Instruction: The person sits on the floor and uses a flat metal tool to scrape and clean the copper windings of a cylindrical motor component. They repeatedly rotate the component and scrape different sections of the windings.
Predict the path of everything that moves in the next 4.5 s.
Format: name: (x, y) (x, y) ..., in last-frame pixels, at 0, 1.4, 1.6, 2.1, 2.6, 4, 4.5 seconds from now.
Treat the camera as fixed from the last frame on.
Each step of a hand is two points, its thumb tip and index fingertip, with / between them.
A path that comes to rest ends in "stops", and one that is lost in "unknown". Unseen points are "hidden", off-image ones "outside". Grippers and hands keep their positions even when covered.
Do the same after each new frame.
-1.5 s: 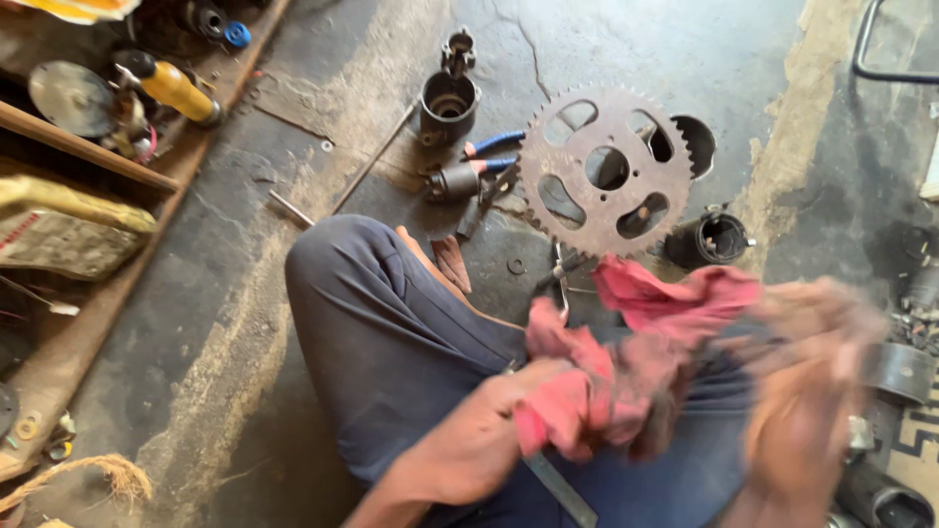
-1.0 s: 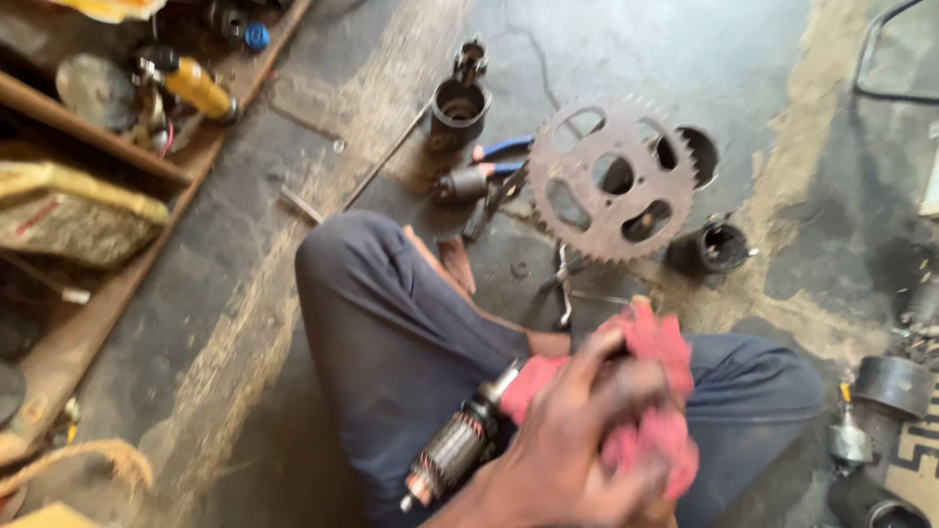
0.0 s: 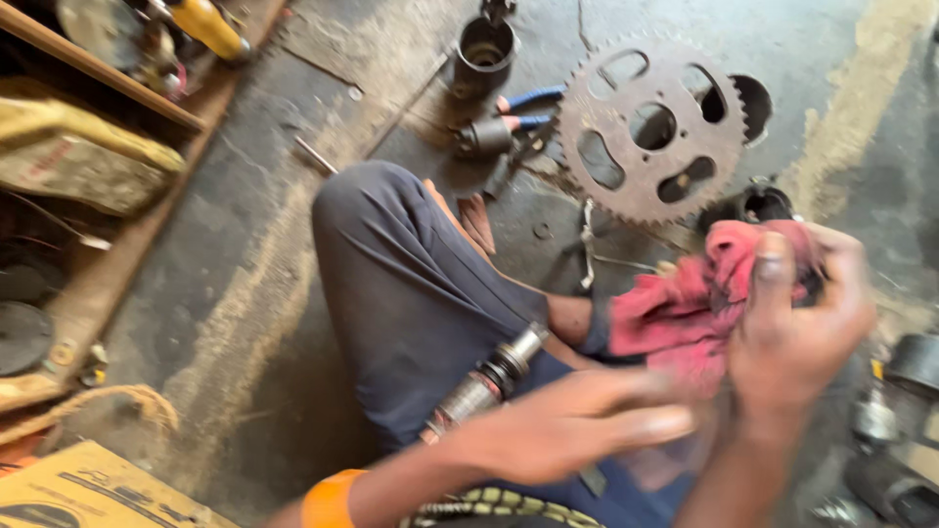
red cloth rag: (704, 301) (723, 416) stops
motor armature with copper windings: (481, 389) (512, 124) (485, 124) (467, 123) (475, 126) (490, 134) (488, 134)
flat blue metal blade: (591, 478) (645, 380) (631, 333) (489, 184) (525, 207) (531, 233) (536, 222)
left hand: (676, 426)/(695, 431) (538, 130)/(548, 133) (515, 132)/(523, 134) (511, 133)/(525, 140) (516, 137)/(525, 144) (524, 145)/(534, 152) (522, 143)/(533, 149)
right hand: (760, 250)/(773, 249) (640, 362)/(605, 393) (646, 331)/(603, 336) (537, 222)/(549, 199) (545, 231)/(553, 223) (528, 233)/(530, 230) (539, 225)/(535, 245)

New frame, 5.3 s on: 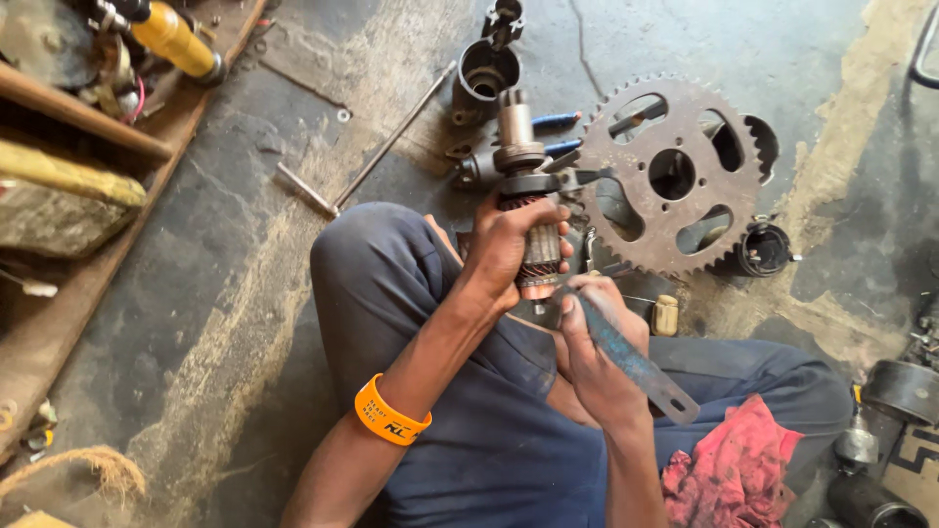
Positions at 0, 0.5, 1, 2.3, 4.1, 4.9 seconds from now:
motor armature with copper windings: (528, 202) (532, 204) (535, 207) (534, 219) (490, 214) (536, 220)
flat blue metal blade: (631, 356) (635, 356) (634, 351) (621, 326) (616, 310) (630, 355)
left hand: (559, 209)/(555, 204) (560, 211)/(560, 210) (563, 213)/(561, 211) (562, 214)/(564, 218) (517, 205)/(523, 211) (567, 217)/(560, 215)
right hand: (563, 297)/(561, 298) (569, 300)/(564, 304) (570, 294)/(562, 293) (568, 285)/(567, 276) (572, 289)/(551, 311) (575, 307)/(563, 314)

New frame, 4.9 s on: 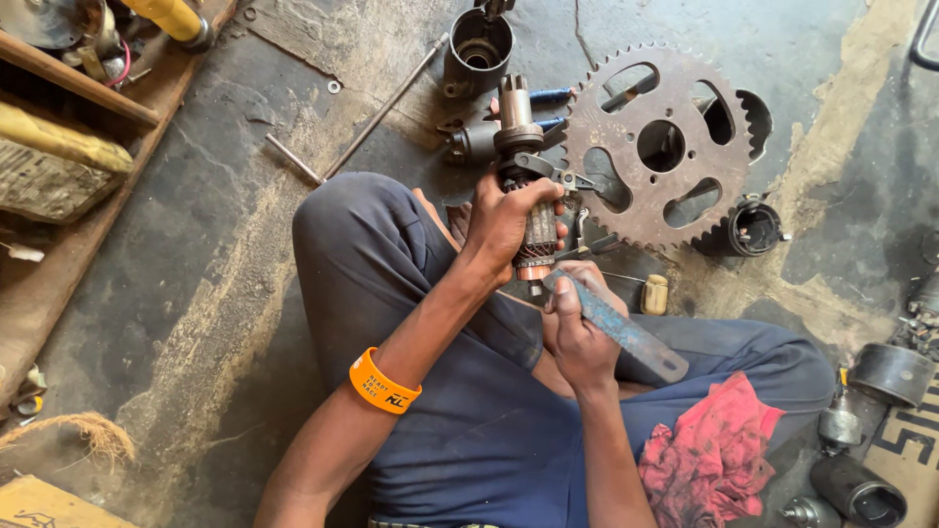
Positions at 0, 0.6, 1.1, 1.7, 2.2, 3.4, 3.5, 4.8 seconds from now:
motor armature with copper windings: (525, 188) (524, 186) (519, 187) (517, 193) (514, 183) (466, 132) (463, 124) (454, 119)
flat blue metal blade: (618, 326) (614, 327) (611, 326) (633, 323) (607, 328) (630, 286) stops
left hand: (557, 184)/(551, 183) (555, 189)/(550, 185) (553, 188)/(549, 192) (545, 187)/(542, 190) (545, 182)/(537, 182) (470, 157)/(502, 139) (465, 153)/(497, 136) (433, 141)/(485, 126)
right hand: (563, 277)/(551, 285) (561, 272)/(552, 285) (558, 272)/(548, 276) (581, 272)/(558, 281) (549, 269)/(541, 281) (556, 301)/(556, 286) (576, 344)/(581, 335) (575, 341)/(571, 320)

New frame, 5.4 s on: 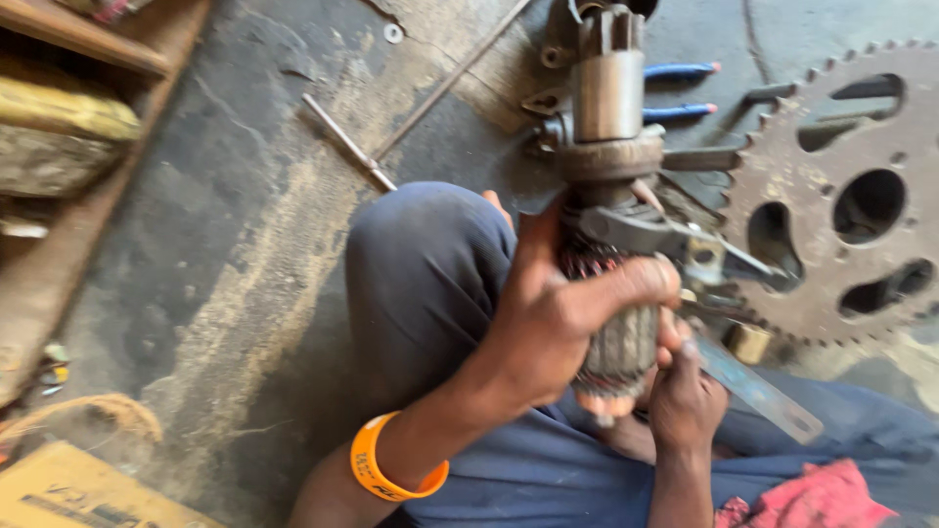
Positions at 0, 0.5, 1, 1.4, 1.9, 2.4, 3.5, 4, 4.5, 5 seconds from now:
motor armature with copper windings: (609, 227) (611, 247) (634, 276) (638, 269) (631, 269) (641, 276) (635, 268) (642, 268) (663, 284) (656, 268)
flat blue metal blade: (751, 387) (750, 511) outside (736, 525) outside (752, 527) (744, 522) (756, 514) outside outside
left hand: (665, 269)/(656, 219) (671, 288)/(663, 255) (694, 306)/(682, 276) (690, 287)/(678, 272) (682, 270)/(678, 261) (695, 294)/(683, 288) (692, 282)/(681, 268) (695, 285)/(684, 256) (691, 290)/(715, 281) (697, 282)/(702, 283)
right hand: (680, 343)/(669, 331) (675, 418)/(645, 427) (672, 428)/(637, 426) (666, 402)/(647, 401) (646, 440)/(615, 442) (677, 427)/(650, 428) (675, 406)/(645, 399) (677, 397)/(652, 393) (712, 434)/(676, 437) (691, 419)/(672, 416)

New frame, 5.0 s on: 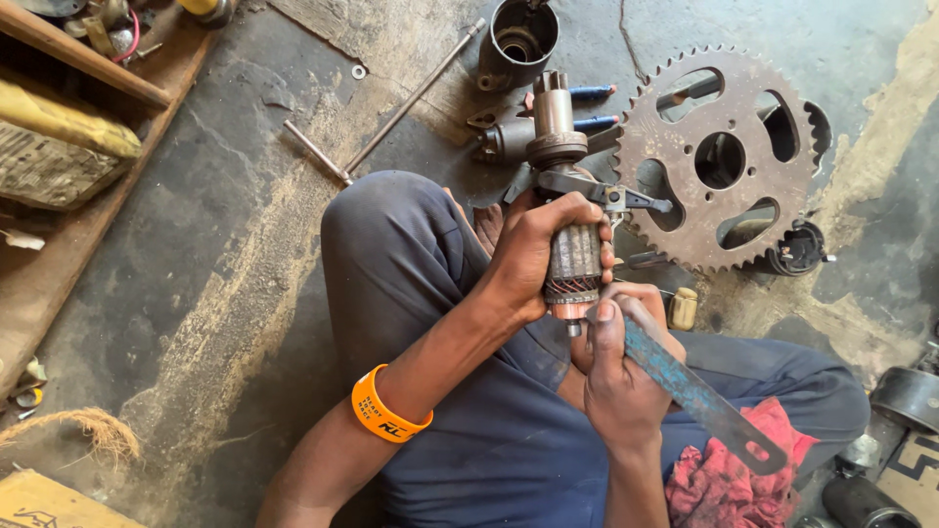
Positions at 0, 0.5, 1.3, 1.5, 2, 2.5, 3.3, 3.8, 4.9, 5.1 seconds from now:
flat blue metal blade: (687, 387) (673, 377) (692, 380) (711, 414) (699, 405) (688, 390) (676, 375) (692, 378) (699, 399) (700, 397)
left hand: (592, 206)/(600, 213) (586, 203)/(585, 203) (598, 219)/(602, 223) (589, 209)/(604, 209) (579, 207)/(606, 173) (585, 207)/(595, 209) (585, 206)/(590, 214) (596, 218)/(603, 224) (584, 212)/(607, 179) (589, 215)/(612, 192)
right hand: (606, 303)/(597, 314) (600, 297)/(583, 306) (611, 311)/(599, 335) (623, 340)/(615, 361) (614, 319)/(602, 348) (602, 306)/(590, 317) (602, 295)/(585, 300) (613, 318)/(597, 334) (615, 320)/(596, 339) (616, 319)/(596, 330)

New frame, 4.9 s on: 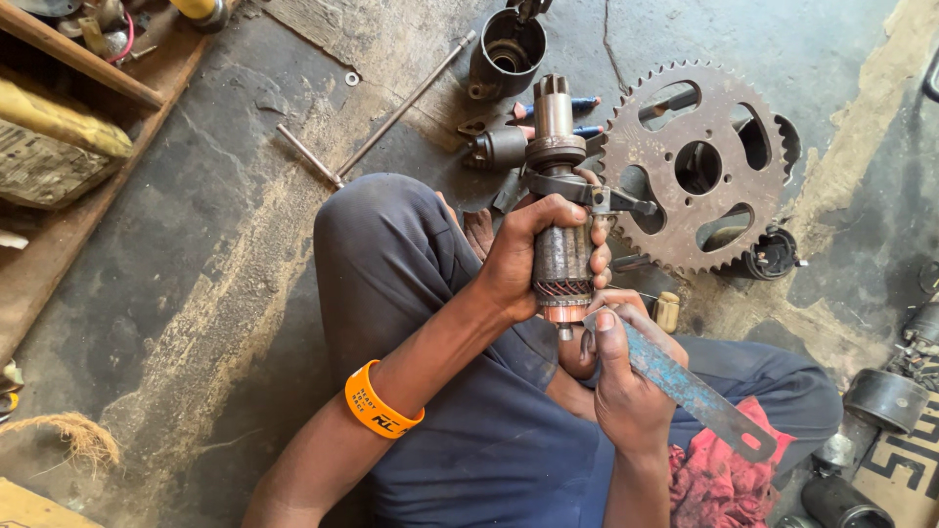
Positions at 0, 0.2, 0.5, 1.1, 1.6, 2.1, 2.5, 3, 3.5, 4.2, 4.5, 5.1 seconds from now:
motor armature with copper windings: (559, 207) (562, 209) (560, 210) (556, 211) (553, 210) (552, 210) (554, 210) (565, 215) (557, 215) (559, 215) (558, 217) (536, 211)
flat blue metal blade: (684, 387) (684, 386) (674, 383) (673, 384) (676, 390) (677, 379) (677, 380) (679, 379) (686, 389) (672, 384) (671, 373) (687, 407)
left hand: (574, 211)/(595, 181) (578, 213)/(599, 193) (577, 212)/(598, 215) (571, 213)/(588, 203) (570, 205)/(589, 222) (571, 208)/(587, 224) (577, 209)/(588, 224) (586, 220)/(591, 223) (580, 215)/(587, 224) (585, 219)/(590, 222) (587, 222)/(587, 221) (553, 195)/(566, 200)
right hand: (604, 314)/(586, 333) (605, 313)/(586, 324) (602, 303)/(585, 314) (599, 304)/(582, 318) (592, 318)/(569, 320) (595, 306)/(581, 314) (591, 304)/(579, 313) (597, 304)/(582, 308) (597, 315)/(580, 321) (589, 309)/(579, 315) (589, 298)/(575, 308) (600, 361)/(585, 386)

